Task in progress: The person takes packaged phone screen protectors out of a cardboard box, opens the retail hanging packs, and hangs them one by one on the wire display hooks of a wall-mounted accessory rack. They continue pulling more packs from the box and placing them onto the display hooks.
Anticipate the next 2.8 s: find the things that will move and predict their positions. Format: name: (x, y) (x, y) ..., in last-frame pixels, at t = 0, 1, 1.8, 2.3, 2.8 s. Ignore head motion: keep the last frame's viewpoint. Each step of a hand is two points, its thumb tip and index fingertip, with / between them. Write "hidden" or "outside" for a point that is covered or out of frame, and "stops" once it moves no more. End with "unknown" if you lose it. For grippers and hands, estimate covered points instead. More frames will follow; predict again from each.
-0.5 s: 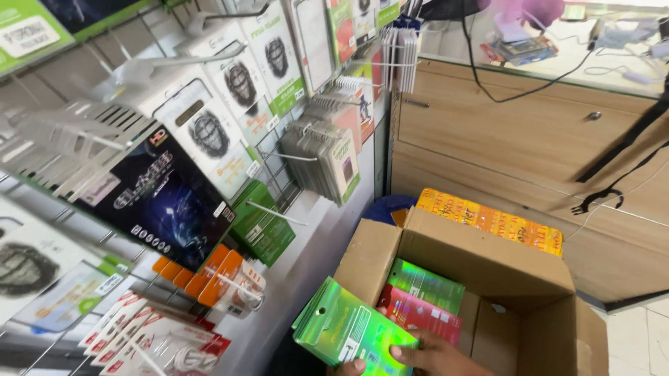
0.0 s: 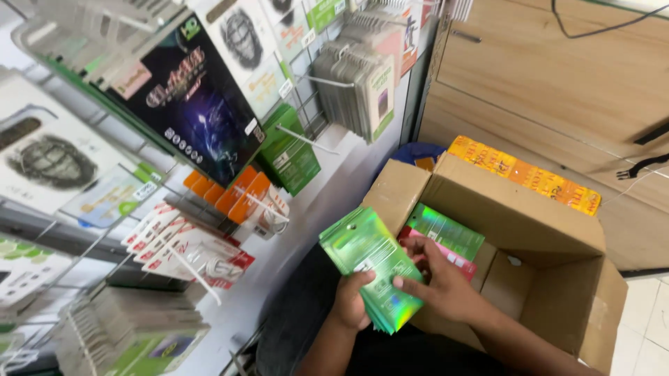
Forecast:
stack of green screen protector packs: (371, 267) (367, 243) (363, 250) stops
left hand: (370, 273)/(392, 251) (367, 259)/(361, 229) (363, 259)/(363, 235) (353, 266)/(361, 239) (354, 262)/(361, 235)
right hand: (397, 283)/(399, 250) (386, 251)/(392, 221) (374, 260)/(376, 222) (375, 259)/(376, 234) (378, 249)/(379, 230)

